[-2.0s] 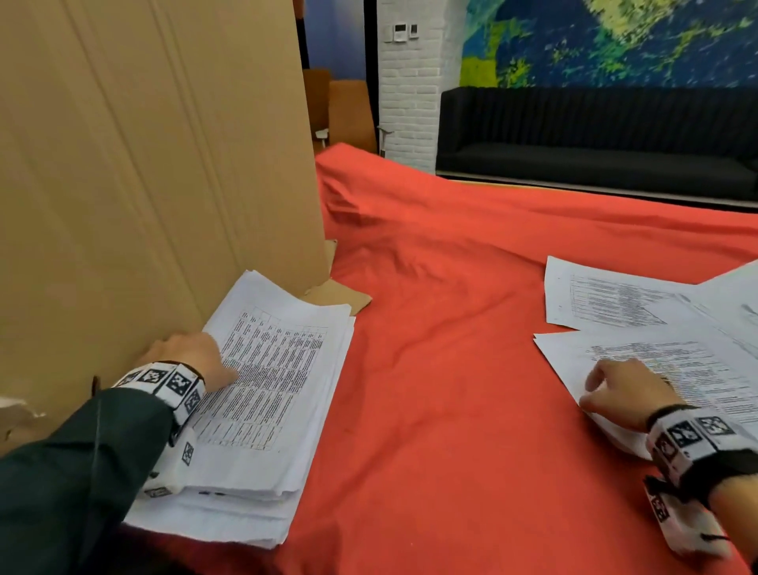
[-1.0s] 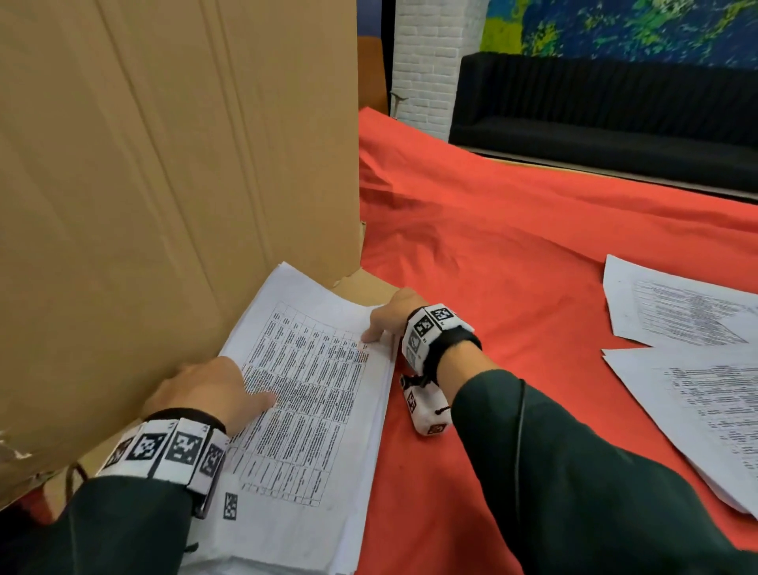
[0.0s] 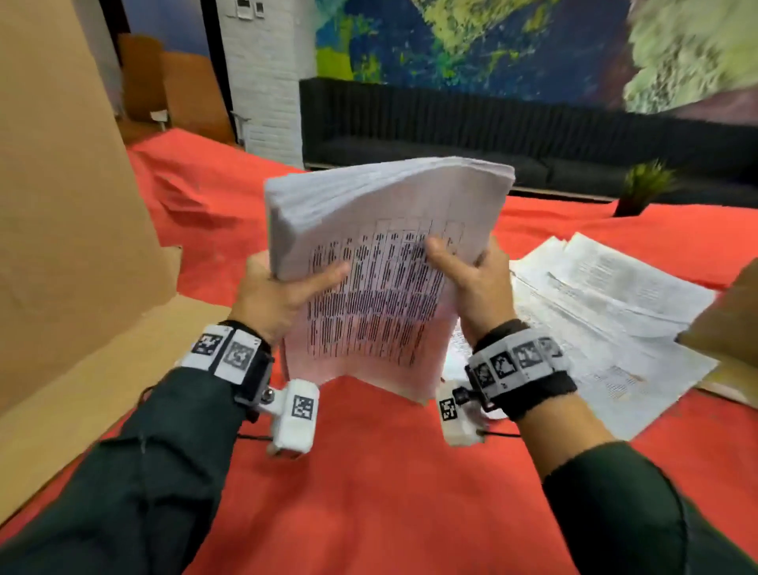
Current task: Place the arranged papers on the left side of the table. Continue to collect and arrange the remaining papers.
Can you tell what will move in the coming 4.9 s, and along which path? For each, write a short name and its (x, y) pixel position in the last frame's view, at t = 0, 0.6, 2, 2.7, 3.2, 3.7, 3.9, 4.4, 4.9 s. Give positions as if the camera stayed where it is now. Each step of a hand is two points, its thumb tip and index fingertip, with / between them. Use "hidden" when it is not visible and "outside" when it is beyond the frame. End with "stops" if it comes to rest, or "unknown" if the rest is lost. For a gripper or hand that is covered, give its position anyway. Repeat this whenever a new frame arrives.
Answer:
thick stack of printed papers: (379, 279) (380, 257) (239, 398) (273, 341) stops
batch of printed papers with task list: (580, 314) (580, 314) (580, 314) (535, 316) (523, 304) (577, 287) (566, 302) (541, 318) (559, 303)
left hand: (355, 264)/(336, 253) (348, 209)/(330, 216) (319, 330)/(283, 313) (468, 332)/(442, 313) (440, 308)/(436, 293) (486, 291)/(463, 316) (434, 333)/(423, 329) (464, 345)/(409, 304) (455, 342)/(429, 318)
right hand: (425, 240)/(438, 228) (430, 230)/(434, 218) (585, 346)/(599, 338) (575, 325)/(594, 300) (605, 297)/(603, 293) (461, 337)/(464, 331) (509, 315)/(509, 316) (588, 319)/(591, 310) (551, 321)/(564, 314)

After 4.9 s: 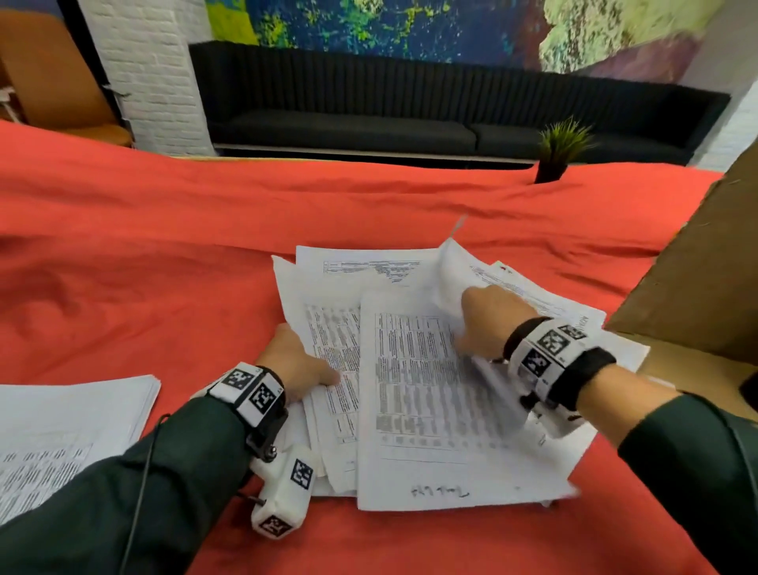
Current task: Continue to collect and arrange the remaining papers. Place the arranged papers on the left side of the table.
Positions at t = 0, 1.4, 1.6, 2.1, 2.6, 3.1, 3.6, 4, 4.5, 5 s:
batch of printed papers with task list: (415, 385) (405, 67) (345, 81) (344, 309) (324, 279) (316, 330) (311, 306) (218, 318) outside outside
left hand: (343, 380)/(315, 345) (274, 128)/(186, 103) (269, 176)/(193, 175) (309, 244)/(268, 197) (264, 174)/(222, 135) (279, 324)/(255, 320) (275, 326)/(254, 346) (140, 325)/(136, 353) outside (13, 505)/outside
right hand: (462, 333)/(475, 324) (490, 194)/(525, 121) (484, 193)/(481, 130) (435, 248)/(470, 201) (455, 192)/(490, 166) (408, 310)/(425, 281) (403, 318)/(398, 288) (349, 371)/(347, 367) (420, 419)/(423, 416) (454, 413)/(468, 339)

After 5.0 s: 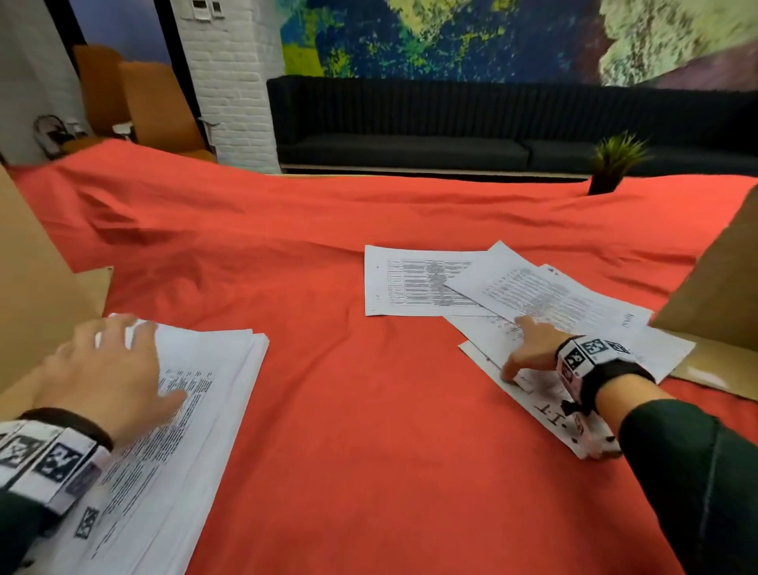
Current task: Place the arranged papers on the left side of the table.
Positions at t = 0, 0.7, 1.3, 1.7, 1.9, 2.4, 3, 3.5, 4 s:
batch of printed papers with task list: (154, 439) (139, 365) stops
batch of papers marked ADMIN and IT: (545, 314) (530, 314) (530, 356) (561, 356) (572, 375) (563, 360) (488, 392) (497, 395) (501, 381)
left hand: (187, 404)/(144, 340) (389, 301)/(378, 304) (401, 325)/(399, 320) (479, 293)/(469, 287) (497, 288)/(484, 297) (486, 289)/(467, 291) (374, 358)/(369, 347) (386, 355)/(366, 361) (385, 355)/(373, 354)
right hand: (501, 383)/(515, 327) (485, 311)/(505, 320) (546, 341)/(571, 308) unknown

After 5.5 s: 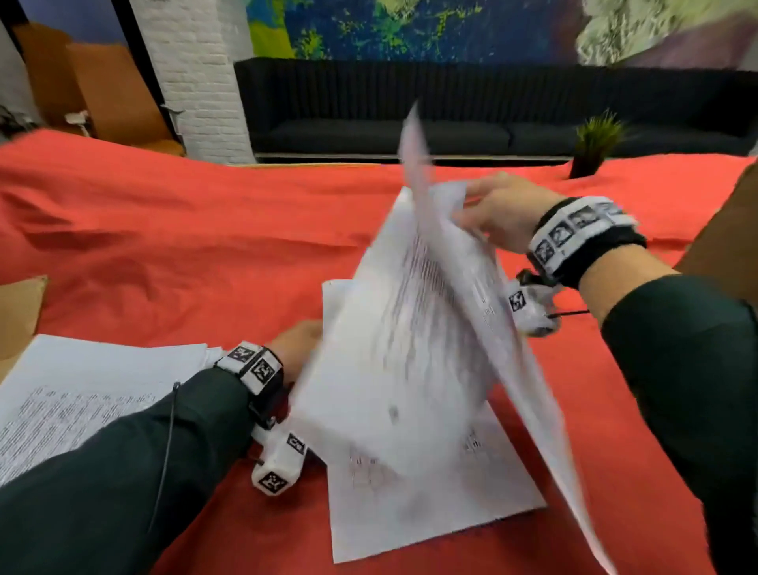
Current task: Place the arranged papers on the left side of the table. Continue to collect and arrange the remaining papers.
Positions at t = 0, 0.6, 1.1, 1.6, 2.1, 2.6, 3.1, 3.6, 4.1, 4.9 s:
batch of papers marked ADMIN and IT: (420, 362) (431, 390) (420, 404) (408, 261) (393, 231) (381, 264) (364, 310) (364, 347) (357, 307) (25, 508)
left hand: (333, 342)/(335, 351) (366, 353)/(362, 357) (373, 346)/(371, 338) (364, 221)/(357, 216) (331, 202)/(321, 203) (320, 256)/(306, 227) (322, 285)/(308, 286) (308, 311)/(305, 315) (321, 333)/(304, 327) outside
right hand: (449, 219)/(449, 224) (448, 256)/(451, 269) (466, 301)/(468, 300) (475, 191)/(479, 162) (477, 202)/(471, 176) (462, 256)/(481, 221) (433, 284)/(430, 263) (430, 320)/(422, 302) (428, 326)/(428, 300) (142, 463)/(150, 451)

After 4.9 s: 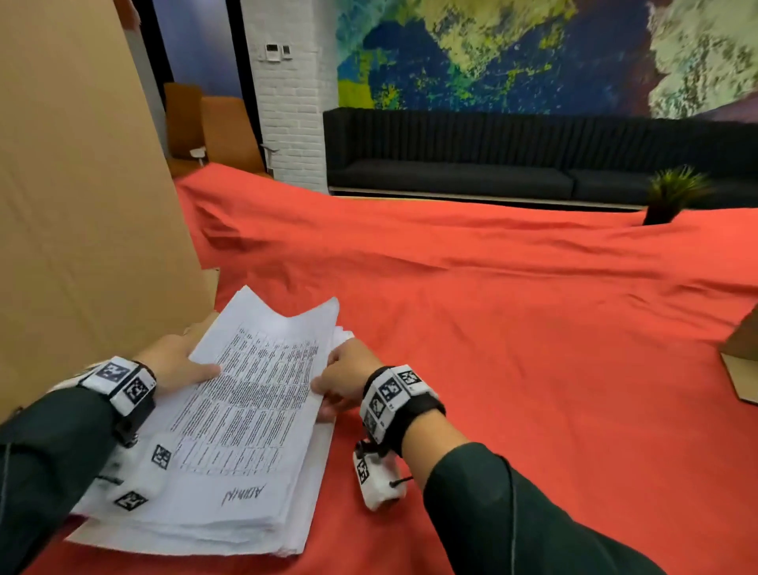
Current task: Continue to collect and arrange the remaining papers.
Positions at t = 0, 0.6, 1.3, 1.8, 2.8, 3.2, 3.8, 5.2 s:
batch of papers marked ADMIN and IT: (243, 415) (253, 424) (251, 425) (258, 422) (411, 282) (530, 264) (521, 313) (484, 325)
left hand: (218, 369)/(205, 348) (230, 403)/(216, 337) (239, 410)/(220, 342) (240, 404)/(211, 352) (371, 269)/(364, 245) (487, 258)/(481, 249) (498, 285)/(475, 274) (402, 328)/(390, 290)
right hand: (318, 397)/(325, 389) (316, 376)/(333, 369) (304, 367)/(320, 361) (298, 370)/(319, 356) (472, 261)/(483, 222) (610, 229)/(622, 200) (588, 288)/(597, 254) (573, 344)/(579, 319)

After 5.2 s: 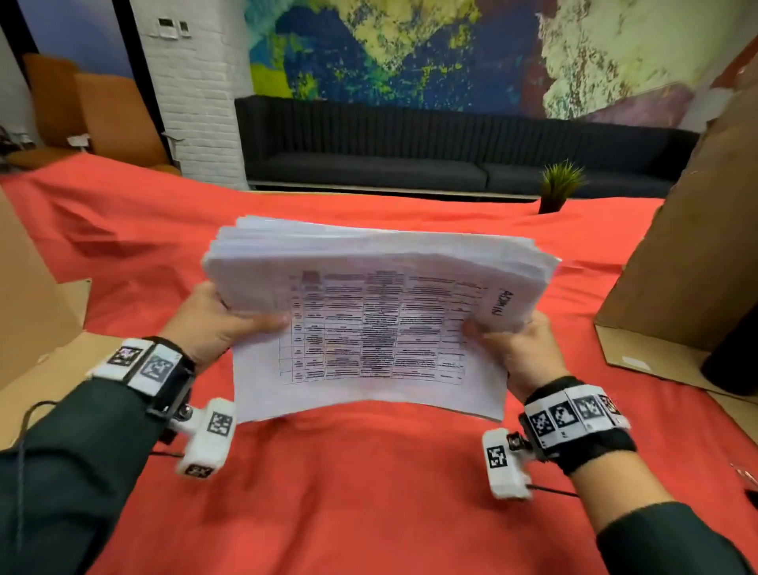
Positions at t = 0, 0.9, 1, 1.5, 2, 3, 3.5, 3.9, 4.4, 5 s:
batch of papers marked ADMIN and IT: (379, 322) (380, 337) (378, 338) (375, 335) (377, 334) (375, 337) (377, 336) (386, 297) (377, 340) (412, 277)
left hand: (289, 335)/(281, 294) (261, 248)/(269, 264) (273, 247)/(276, 260) (275, 261)/(281, 267) (275, 261)/(282, 270) (301, 276)/(291, 278) (308, 319)/(300, 290) (317, 285)/(298, 279) (310, 322)/(292, 292) (373, 206)/(357, 176)
right hand: (465, 333)/(468, 309) (485, 296)/(494, 257) (478, 297)/(488, 251) (475, 300)/(463, 289) (454, 290)/(443, 295) (410, 301)/(404, 306) (455, 332)/(471, 289) (453, 305)/(461, 284) (461, 325)/(463, 295) (425, 263)/(444, 258)

